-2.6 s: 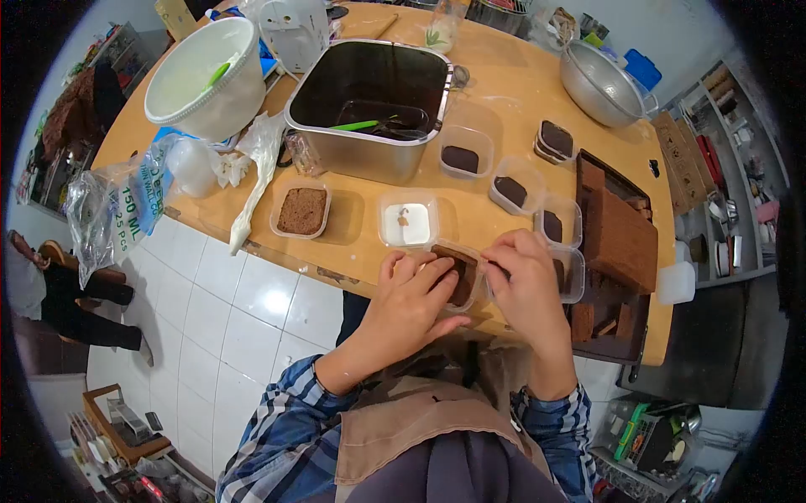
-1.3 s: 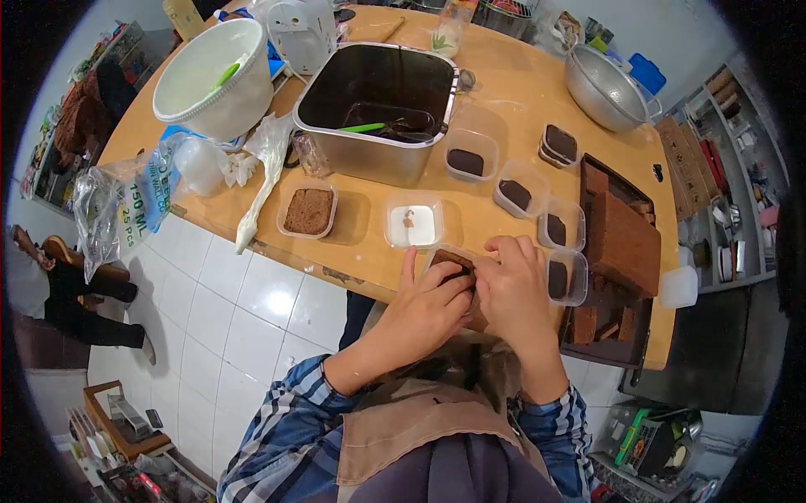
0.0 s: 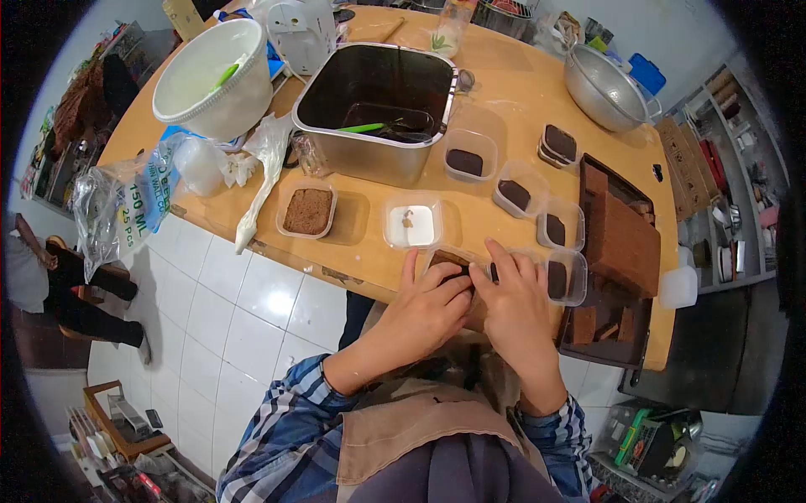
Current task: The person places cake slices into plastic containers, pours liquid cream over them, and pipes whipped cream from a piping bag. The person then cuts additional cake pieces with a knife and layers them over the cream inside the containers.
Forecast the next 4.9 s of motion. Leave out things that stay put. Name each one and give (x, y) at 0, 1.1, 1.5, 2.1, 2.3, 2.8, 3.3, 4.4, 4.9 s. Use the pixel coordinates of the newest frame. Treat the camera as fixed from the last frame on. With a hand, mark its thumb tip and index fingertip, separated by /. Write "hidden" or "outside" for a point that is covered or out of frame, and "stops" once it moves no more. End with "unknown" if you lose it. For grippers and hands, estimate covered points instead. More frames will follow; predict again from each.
left hand: (462, 321)/(467, 298) (460, 317)/(451, 268) (448, 318)/(436, 281) (449, 319)/(438, 286) (449, 321)/(438, 288) (460, 321)/(447, 277) (466, 321)/(449, 278) (446, 330)/(442, 298) (441, 324)/(438, 297)
right hand: (485, 294)/(480, 268) (476, 289)/(467, 259) (467, 285)/(453, 256) (456, 284)/(448, 257) (456, 282)/(446, 258) (476, 288)/(465, 261) (487, 289)/(478, 265) (485, 326)/(477, 296) (476, 335)/(466, 313)

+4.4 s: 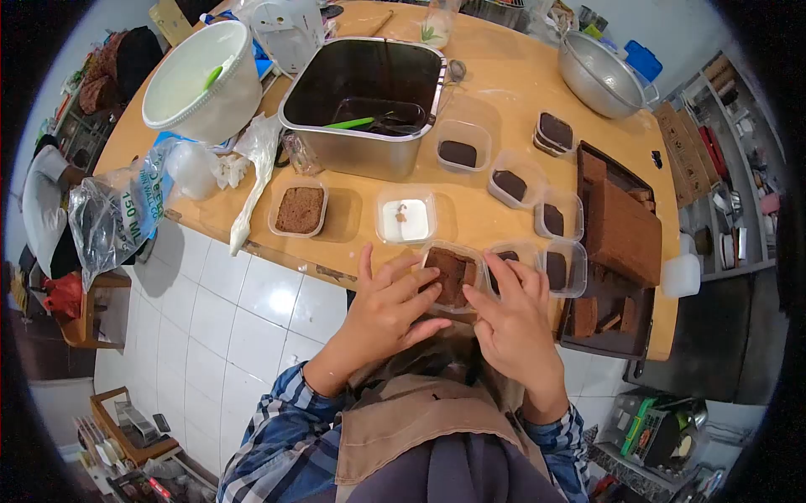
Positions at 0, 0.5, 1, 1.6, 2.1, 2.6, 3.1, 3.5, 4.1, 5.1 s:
clear plastic container for liquid cream: (405, 216) (405, 216) (405, 216) (405, 216) (397, 218) (455, 298) (500, 291) (527, 267) (477, 265) (464, 240)
left hand: (442, 326)/(437, 293) (437, 319)/(433, 292) (441, 319)/(437, 284) (409, 294)/(362, 252) (382, 250)/(383, 239) (402, 343)/(408, 332) (450, 352)/(419, 283) (459, 321)/(398, 233) (461, 312)/(397, 224) (460, 314)/(398, 226)
right hand: (481, 320)/(473, 291) (473, 330)/(462, 308) (486, 324)/(482, 300) (568, 285)/(575, 278) (559, 296)/(573, 275) (491, 312)/(487, 265) (522, 309)/(522, 267) (543, 289)/(550, 246) (490, 293)/(504, 237) (476, 272)/(490, 218)

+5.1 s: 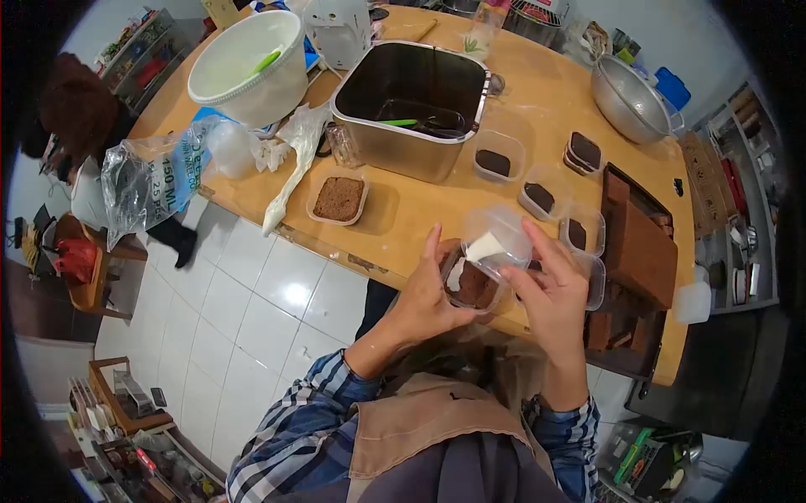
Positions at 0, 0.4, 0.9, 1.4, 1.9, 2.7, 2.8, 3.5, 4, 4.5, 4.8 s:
clear plastic container with chocolate cake pieces: (470, 280) (469, 277) (469, 278) (466, 278) (467, 277) (461, 277) (458, 277) (463, 278) (458, 274) (425, 265) (422, 262)
clear plastic container for liquid cream: (496, 241) (516, 245) (529, 272) (519, 285) (521, 265) (494, 268) (486, 274) (497, 271) (489, 265) (484, 203) (477, 207)
left hand: (484, 314)/(434, 223) (483, 314)/(436, 222) (481, 312)/(435, 222) (483, 314)/(436, 222) (481, 313)/(435, 223) (483, 313)/(435, 224) (482, 313)/(435, 224) (479, 311)/(434, 223) (474, 303)/(425, 223) (444, 295)/(377, 222) (440, 291)/(373, 220)
right hand: (506, 272)/(523, 222) (524, 275)/(543, 227) (534, 304)/(554, 258) (527, 318)/(545, 274) (526, 298)/(546, 254) (502, 307)/(517, 259) (496, 313)/(509, 265) (507, 308)/(507, 278) (501, 296)/(507, 265) (499, 209)/(507, 193) (486, 203)/(506, 190)

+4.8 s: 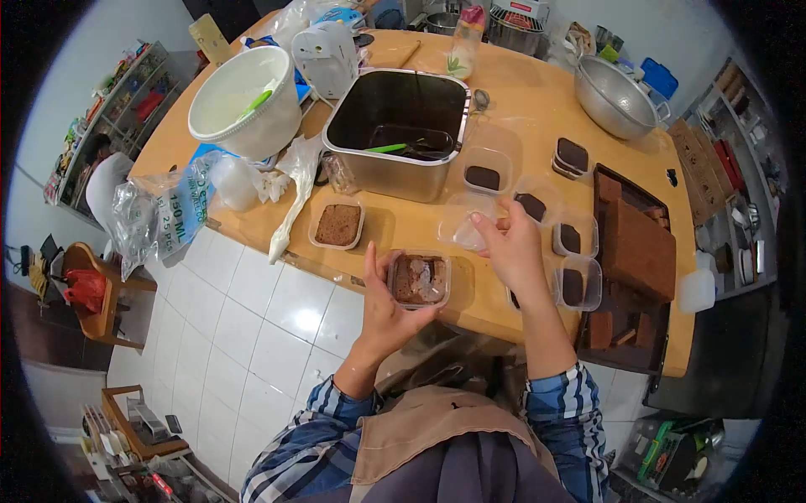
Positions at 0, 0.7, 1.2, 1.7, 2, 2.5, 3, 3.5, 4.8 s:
clear plastic container with chocolate cake pieces: (419, 279) (390, 238) (380, 214) (379, 214) (372, 211) (368, 217) stops
clear plastic container with square cake slice: (338, 224) (338, 224) (322, 216) (321, 213) (325, 210) (332, 206) (321, 213) stops
left hand: (439, 305)/(370, 243) (398, 271)/(349, 240) (387, 249)/(340, 226) (403, 240)/(348, 201) (402, 228)/(353, 192) (391, 225)/(351, 191) (422, 278)/(400, 252) (419, 276)/(398, 253) (446, 283)/(425, 294)
right hand: (476, 217)/(495, 203) (492, 241)/(512, 215) (529, 287)/(547, 256) (566, 311)/(582, 282) (579, 321)/(596, 295) (587, 329)/(604, 304) (603, 353)/(617, 337) (570, 385)/(584, 371) (540, 342)/(541, 335)

